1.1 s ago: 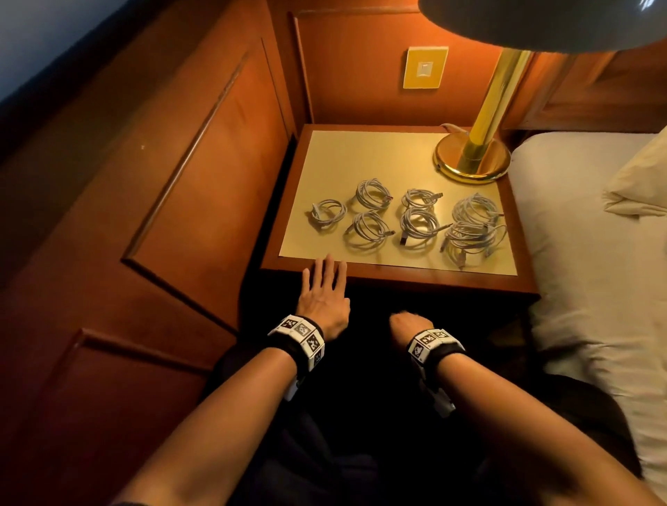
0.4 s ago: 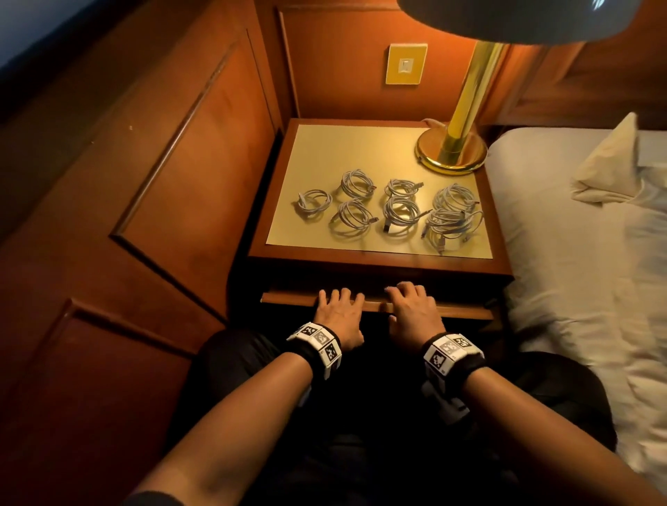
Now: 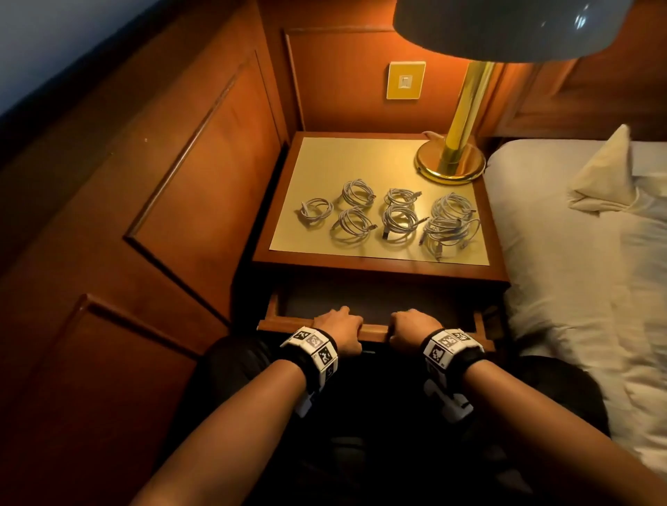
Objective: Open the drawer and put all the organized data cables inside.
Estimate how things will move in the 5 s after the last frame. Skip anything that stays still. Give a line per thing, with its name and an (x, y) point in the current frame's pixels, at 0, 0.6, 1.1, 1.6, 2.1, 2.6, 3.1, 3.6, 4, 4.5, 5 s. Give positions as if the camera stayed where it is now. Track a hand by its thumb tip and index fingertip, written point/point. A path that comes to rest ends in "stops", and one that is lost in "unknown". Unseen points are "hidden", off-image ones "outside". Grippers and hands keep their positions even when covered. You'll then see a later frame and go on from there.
coiled white data cable: (354, 223) (359, 222) (340, 235) (317, 310) (307, 320) stops
coiled white data cable: (400, 220) (396, 217) (379, 231) (342, 314) (333, 321) stops
coiled white data cable: (316, 210) (316, 210) (316, 210) (316, 210) (316, 210) (318, 207) (314, 206) (370, 292) (376, 323) (370, 327) (370, 327)
coiled white data cable: (357, 193) (357, 193) (357, 193) (357, 193) (357, 193) (353, 190) (344, 204) (394, 304) (402, 323) (408, 330) (408, 330)
left hand: (355, 343)/(357, 331) (349, 234)/(355, 229) (333, 246)/(338, 245) (303, 306)/(303, 310) (302, 314)/(306, 307) (318, 221)/(313, 215) (308, 216)/(309, 216) (356, 304)/(357, 297) (379, 316)/(374, 317) (380, 282)/(387, 280) (393, 206)/(396, 199)
right hand: (389, 338)/(393, 331) (394, 229)/(395, 229) (374, 244)/(375, 240) (343, 324)/(342, 319) (340, 317)/(337, 316) (358, 207)/(357, 208) (350, 211)/(355, 220) (404, 310)/(407, 312) (400, 329)/(402, 322) (417, 278)/(412, 279) (445, 235)/(444, 235)

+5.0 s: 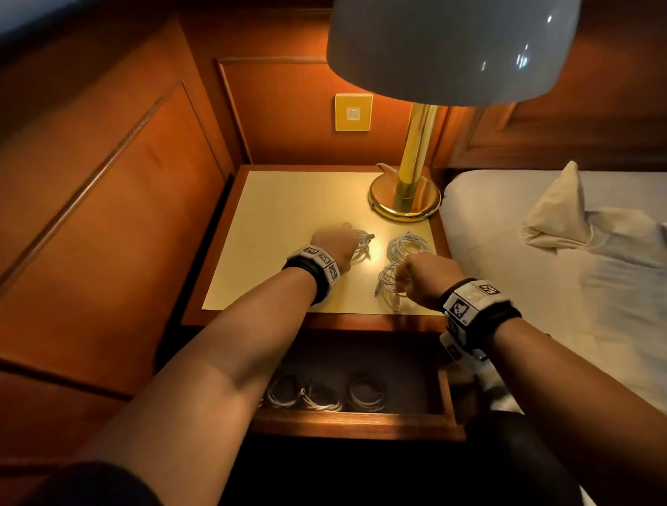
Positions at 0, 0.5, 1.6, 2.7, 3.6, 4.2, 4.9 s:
wooden nightstand drawer: (333, 386) (333, 386) (333, 386) (333, 386) (333, 386) (327, 388) (332, 367)
coiled white data cable: (359, 245) (346, 236) (366, 374) (366, 376) hidden hidden hidden
coiled white data cable: (394, 276) (383, 251) (408, 389) (403, 399) hidden hidden hidden
coiled white data cable: (407, 247) (407, 247) (407, 247) (377, 247) (285, 383) hidden hidden
coiled white data cable: (402, 284) (402, 284) (402, 284) (396, 283) (316, 386) hidden hidden
left hand: (344, 251)/(348, 243) (338, 241)/(337, 240) (359, 373)/(360, 372) (371, 267)/(371, 255) (255, 391)/(257, 379) (303, 447)/(304, 416) (315, 371)/(302, 349)
right hand: (400, 287)/(400, 286) (393, 265)/(391, 261) (400, 377)/(405, 367) (414, 298)/(405, 296) (308, 379)/(313, 367) (329, 438)/(340, 424) (351, 382)/(364, 370)

